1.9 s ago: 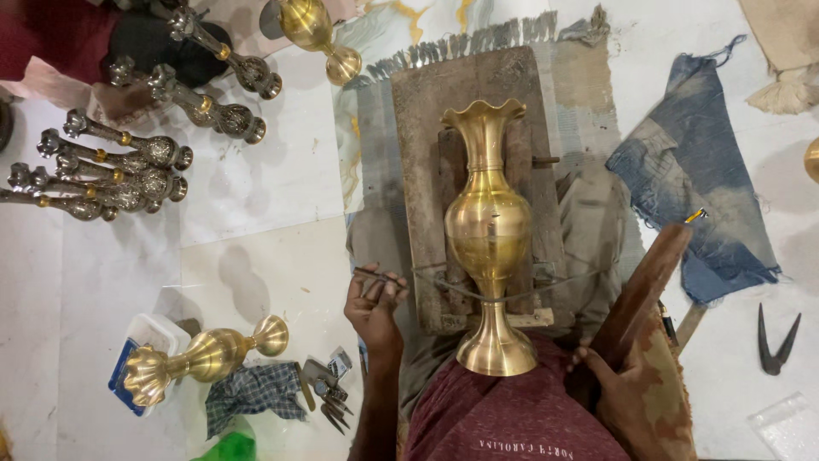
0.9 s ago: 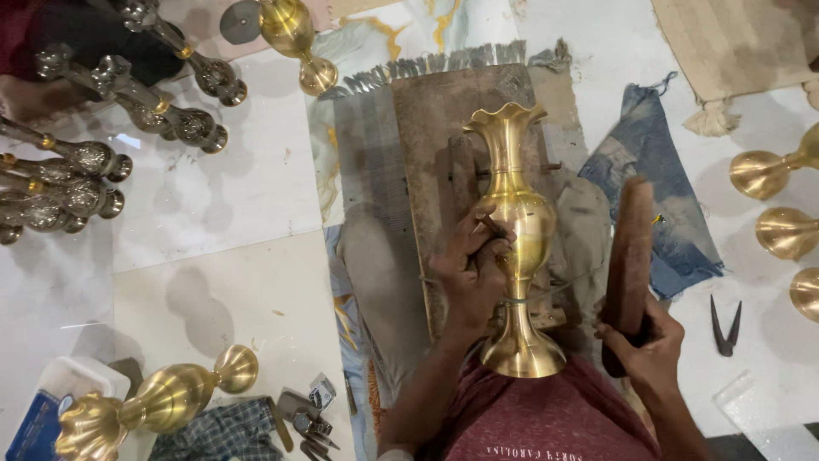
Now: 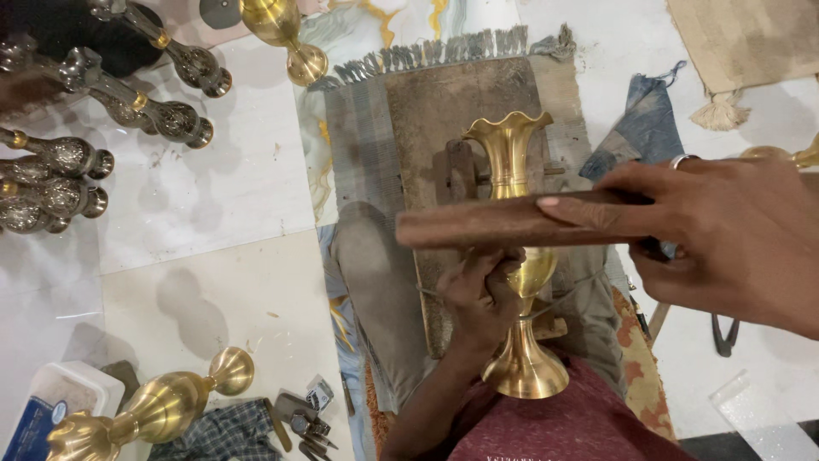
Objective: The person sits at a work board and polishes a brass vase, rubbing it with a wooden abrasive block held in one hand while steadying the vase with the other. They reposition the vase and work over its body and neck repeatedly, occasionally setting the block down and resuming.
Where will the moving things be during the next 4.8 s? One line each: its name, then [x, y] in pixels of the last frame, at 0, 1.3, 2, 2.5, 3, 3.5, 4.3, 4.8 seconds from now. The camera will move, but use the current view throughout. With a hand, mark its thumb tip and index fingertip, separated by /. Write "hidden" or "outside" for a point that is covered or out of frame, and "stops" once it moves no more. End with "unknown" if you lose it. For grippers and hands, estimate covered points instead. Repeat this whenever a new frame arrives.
wooden mallet stick: [525, 222] [612, 288] [630, 327] [672, 277] [613, 275] [595, 314] [645, 275] [582, 220]
small metal chisel: [502, 256] [556, 263] [552, 273] [541, 264] [518, 248] [565, 268] [547, 256] [421, 263]
left hand: [497, 261]/[509, 244] [523, 267]/[576, 254] [550, 299]/[570, 271] [521, 272]/[541, 251] [522, 255]/[528, 225] [543, 273]/[595, 259] [541, 270]/[547, 245] [433, 264]/[419, 251]
right hand: [635, 244]/[540, 203] [605, 351]/[631, 300] [646, 358]/[667, 343] [671, 323]/[683, 268] [611, 329]/[634, 273] [594, 367]/[617, 319] [690, 312]/[709, 251] [579, 256]/[576, 217]

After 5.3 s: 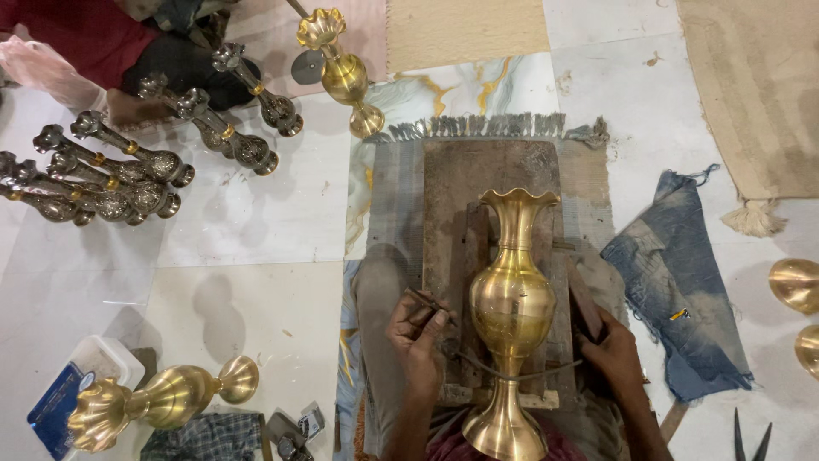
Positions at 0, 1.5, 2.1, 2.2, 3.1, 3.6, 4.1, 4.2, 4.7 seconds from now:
wooden mallet stick: [586, 307] [617, 316] [538, 300] [518, 293] [637, 376] [641, 415] [653, 389] [634, 367] [627, 328]
small metal chisel: [431, 306] [486, 307] [498, 313] [492, 316] [552, 335] [559, 354] [532, 325] [515, 315] [543, 327]
left hand: [442, 313]/[432, 297] [485, 313]/[484, 293] [486, 323]/[490, 293] [491, 329]/[487, 296] [539, 339]/[563, 327] [531, 337]/[577, 347] [521, 318]/[541, 313] [504, 314]/[522, 301] [530, 335]/[546, 319]
right hand: [574, 332]/[582, 295] [604, 377]/[628, 332] [595, 357]/[574, 292] [603, 352]/[569, 289] [639, 431]/[656, 391] [603, 444]/[638, 424] [621, 441]/[664, 410] [611, 422]/[645, 384] [661, 409]/[674, 350]

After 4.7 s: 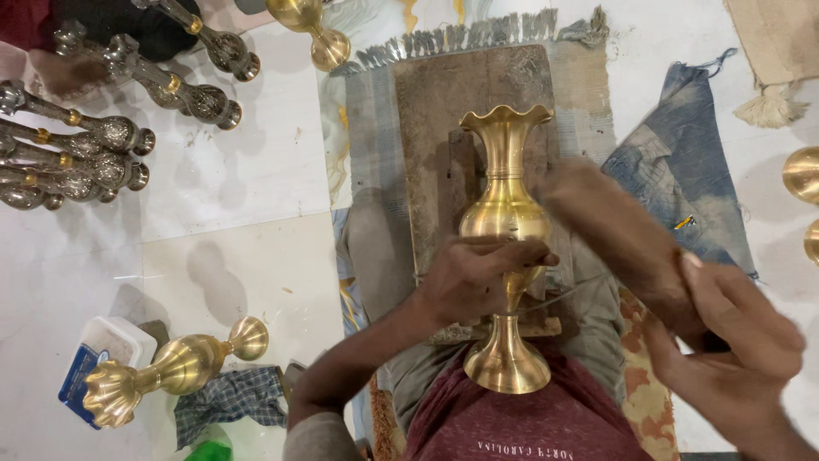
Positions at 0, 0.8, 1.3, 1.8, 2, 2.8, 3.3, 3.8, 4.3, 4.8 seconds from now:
wooden mallet stick: [631, 251] [606, 352] [500, 420] [569, 342] [630, 259] [597, 224] [621, 305] [601, 313] [636, 328] [621, 261]
small metal chisel: [540, 260] [556, 301] [462, 221] [495, 231] [498, 235] [520, 250] [551, 256] [561, 261] [558, 267] [518, 242]
left hand: [527, 270]/[543, 251] [531, 293]/[562, 289] [473, 235]/[465, 207] [492, 237]/[497, 215] [489, 242]/[499, 217] [522, 264]/[540, 219] [510, 254]/[560, 246] [519, 253]/[586, 251] [514, 249]/[578, 260] [521, 271]/[534, 226]
right hand: [666, 329]/[683, 271] [585, 368]/[626, 335] [541, 413]/[555, 372] [597, 368]/[593, 315] [619, 295]/[652, 240] [663, 278]/[638, 206] [618, 350]/[648, 307] [593, 362]/[621, 323] [618, 360]/[670, 349] [679, 324]/[662, 252]

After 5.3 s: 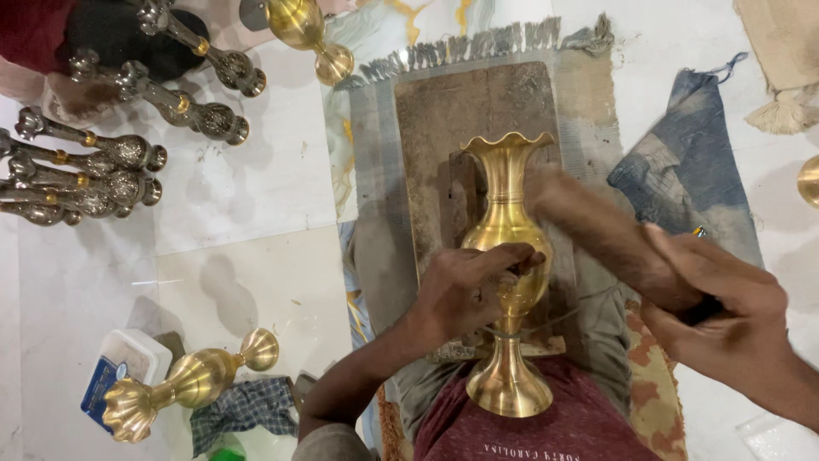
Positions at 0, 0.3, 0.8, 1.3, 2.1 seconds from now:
wooden mallet stick: [621, 243] [598, 267] [599, 237] [531, 191] [600, 191]
small metal chisel: [526, 262] [508, 274] [480, 253] [480, 253] [510, 248]
left hand: [521, 291]/[528, 254] [502, 284]/[521, 260] [482, 257]/[492, 246] [476, 266]/[475, 238] [510, 279]/[510, 240]
right hand: [658, 301]/[655, 218] [663, 315]/[633, 245] [642, 302]/[617, 212] [609, 243]/[535, 153] [664, 267]/[614, 170]

